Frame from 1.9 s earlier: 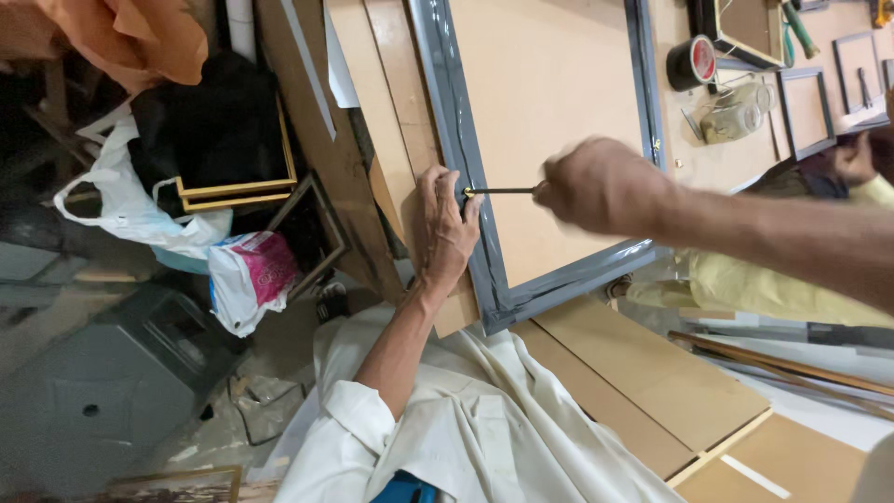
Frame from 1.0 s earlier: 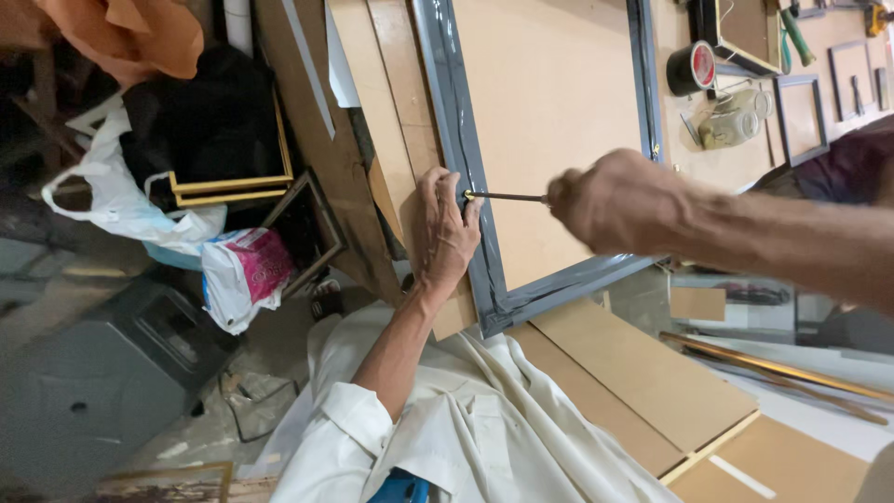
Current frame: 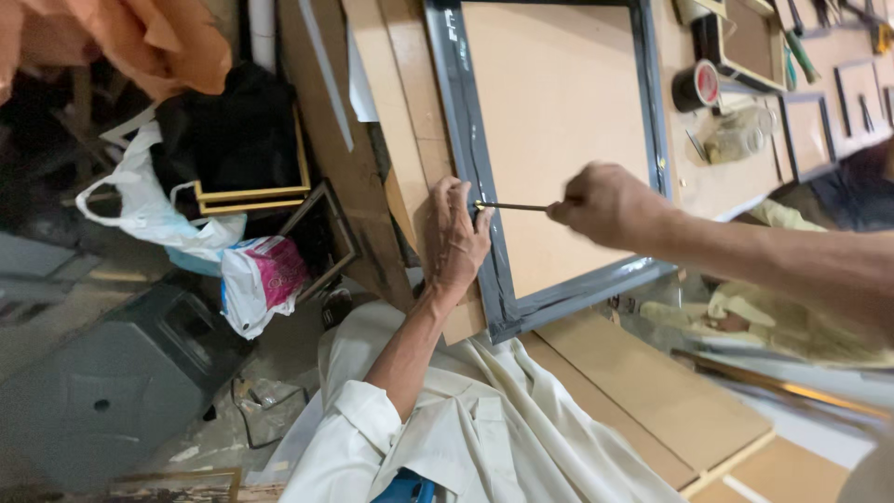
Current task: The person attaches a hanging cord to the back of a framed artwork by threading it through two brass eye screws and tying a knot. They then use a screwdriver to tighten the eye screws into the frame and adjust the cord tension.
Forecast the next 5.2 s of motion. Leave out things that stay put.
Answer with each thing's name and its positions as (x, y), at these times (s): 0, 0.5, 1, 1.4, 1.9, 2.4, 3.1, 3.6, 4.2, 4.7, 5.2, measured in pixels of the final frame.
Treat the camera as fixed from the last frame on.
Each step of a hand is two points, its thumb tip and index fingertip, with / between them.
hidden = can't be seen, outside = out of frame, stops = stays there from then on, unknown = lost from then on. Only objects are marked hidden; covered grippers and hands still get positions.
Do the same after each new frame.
red-handled screwdriver: (542, 208) (540, 207) (540, 203) (536, 206) (532, 208) (609, 152) (664, 160) (670, 147) stops
white cord: hidden hidden hidden hidden hidden hidden (738, 36) (738, 36) (739, 29) (752, 27) (709, 81)
left hand: (489, 210)/(467, 184) (490, 208)/(465, 184) (490, 206)/(466, 184) (488, 209)/(466, 185) (488, 207)/(464, 184) (480, 206)/(455, 181) (430, 214)/(407, 209) (643, 214)/(648, 195) (596, 244)/(594, 232) (595, 255)/(593, 244) (646, 234)/(648, 215)
right hand: (553, 206)/(574, 220) (552, 207)/(567, 218) (554, 204)/(567, 214) (570, 211)/(586, 206) (563, 213)/(570, 198) (631, 191)/(642, 184) (659, 185)/(665, 174) (685, 87)/(683, 88) (711, 63)/(701, 50) (761, 7)/(748, 16) outside

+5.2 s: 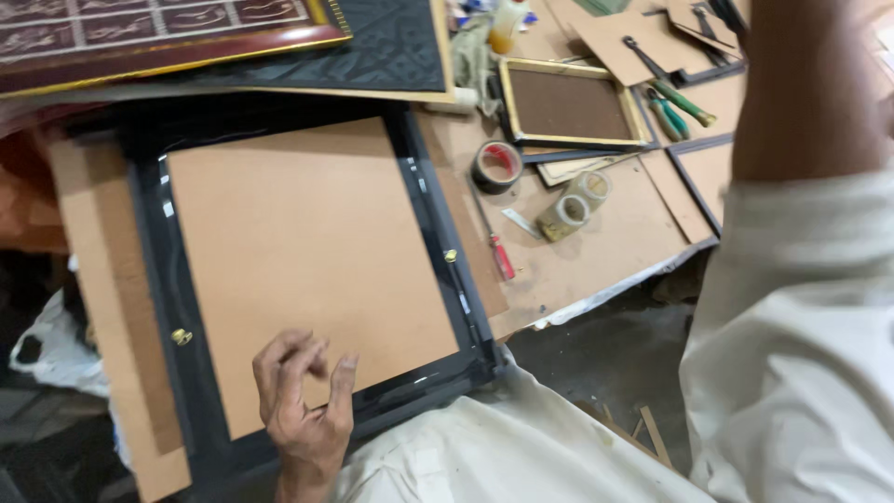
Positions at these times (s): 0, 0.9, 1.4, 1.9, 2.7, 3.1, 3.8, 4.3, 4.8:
white cord: (461, 167) (274, 341) (389, 339) (281, 403) (324, 434) (334, 431) (380, 397) (394, 365) (307, 424)
left hand: (344, 354)/(318, 335) (219, 365)/(225, 368) (279, 388)/(257, 381) (203, 355)/(206, 360) (158, 305)/(153, 316) (179, 337)/(143, 329) (348, 452)/(352, 420) (344, 451)/(346, 423) (422, 264)/(424, 243)
right hand: (480, 53)/(497, 57) (356, 334)/(353, 306) (336, 362)/(334, 358) (322, 403)/(306, 393) (391, 453)/(361, 430) (385, 452)/(365, 431) (474, 285)/(464, 285) (496, 205)/(487, 214) (442, 259)/(435, 251)

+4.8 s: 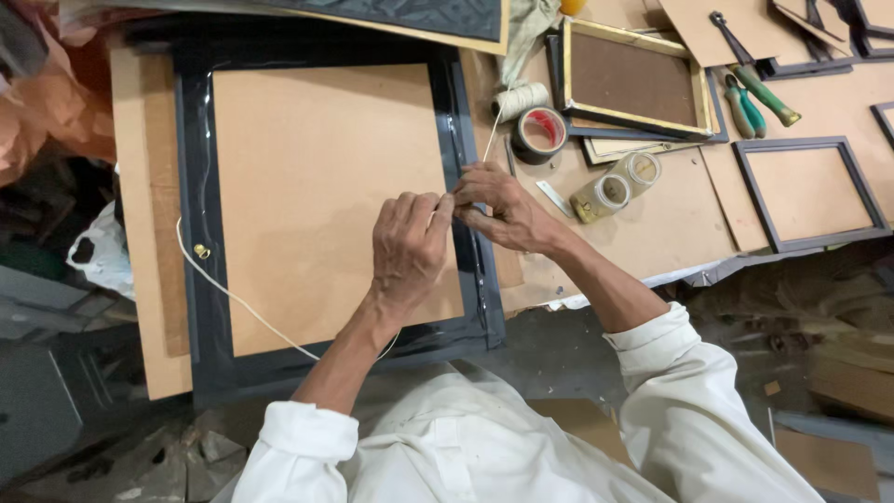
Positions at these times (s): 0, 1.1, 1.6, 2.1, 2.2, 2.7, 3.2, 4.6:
white cord: (300, 349) (219, 164) (369, 273) (376, 270) (375, 272) (347, 260) (328, 238) (324, 236)
grey-green rag: (528, 31) (528, 31) (514, 48) outside outside hidden hidden hidden
left hand: (440, 219)/(445, 197) outside (332, 311)/(329, 312) (348, 316)/(345, 315) (356, 309)/(352, 306) (328, 345)/(316, 341) (200, 279)/(198, 285) (206, 260)/(222, 248)
right hand: (461, 218)/(456, 209) outside (537, 52)/(517, 31) outside outside (312, 321)/(253, 246) (252, 285)/(254, 286) (231, 262)/(239, 264)

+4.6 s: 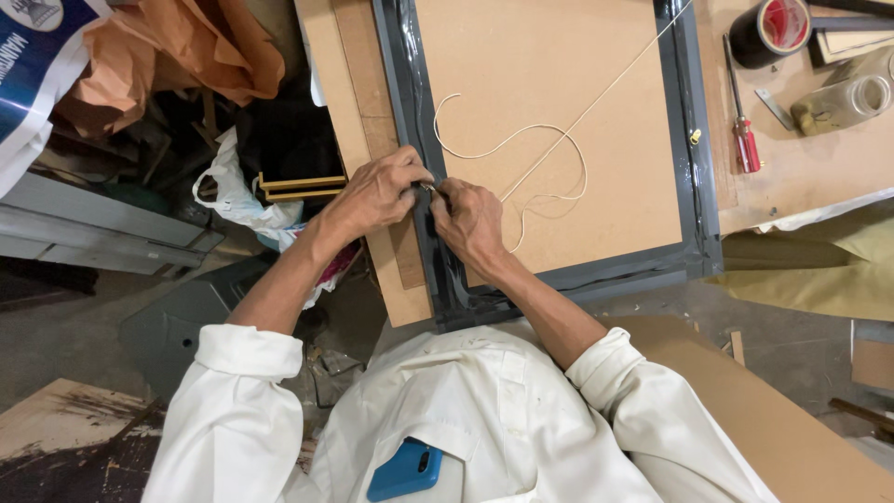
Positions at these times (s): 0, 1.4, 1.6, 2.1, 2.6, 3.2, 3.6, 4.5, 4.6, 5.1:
white cord: (538, 161) (499, 110) (499, 114) (495, 117) (454, 136) (555, 141) (539, 127) (563, 126) (558, 122) (543, 166)
left hand: (412, 193)/(424, 180) (407, 168)/(405, 142) (418, 166)/(413, 159) (410, 172)/(410, 155) (368, 156)/(362, 157) (361, 196)/(363, 199) (423, 181)/(417, 182) (452, 192)/(447, 191) (440, 183)/(429, 187) (442, 186)/(444, 181)
right hand: (438, 195)/(442, 195) (425, 163)/(416, 169) (430, 162)/(427, 160) (430, 158)/(425, 164) (439, 149)/(431, 131) (464, 201)/(464, 204) (440, 195)/(438, 203) (472, 185)/(466, 187) (502, 165)/(497, 151) (556, 154)/(559, 137)

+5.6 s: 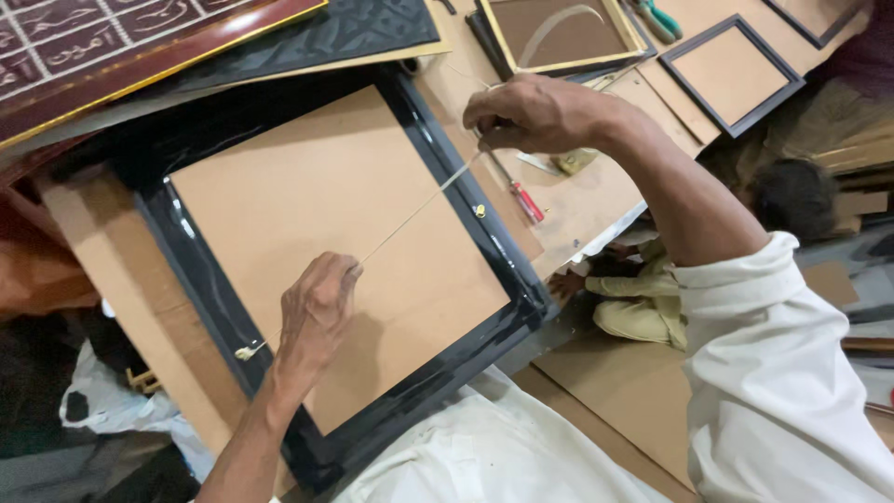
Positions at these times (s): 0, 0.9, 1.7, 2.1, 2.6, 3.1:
white cord: (412, 219) (440, 172) (466, 173) (510, 103) (481, 155) (355, 261)
small metal blade: (535, 163) (535, 163) (535, 163) (535, 163) (539, 168) (504, 212)
left hand: (354, 273)/(353, 267) (543, 77)/(537, 78) (562, 51)/(557, 59) (501, 119)/(496, 116) (464, 183)/(460, 183) (422, 221)/(420, 227)
right hand: (479, 144)/(474, 130) (615, 1)/outside (662, 6)/outside (506, 198)/(523, 168) (543, 189)/(544, 160) (507, 223)/(499, 215)

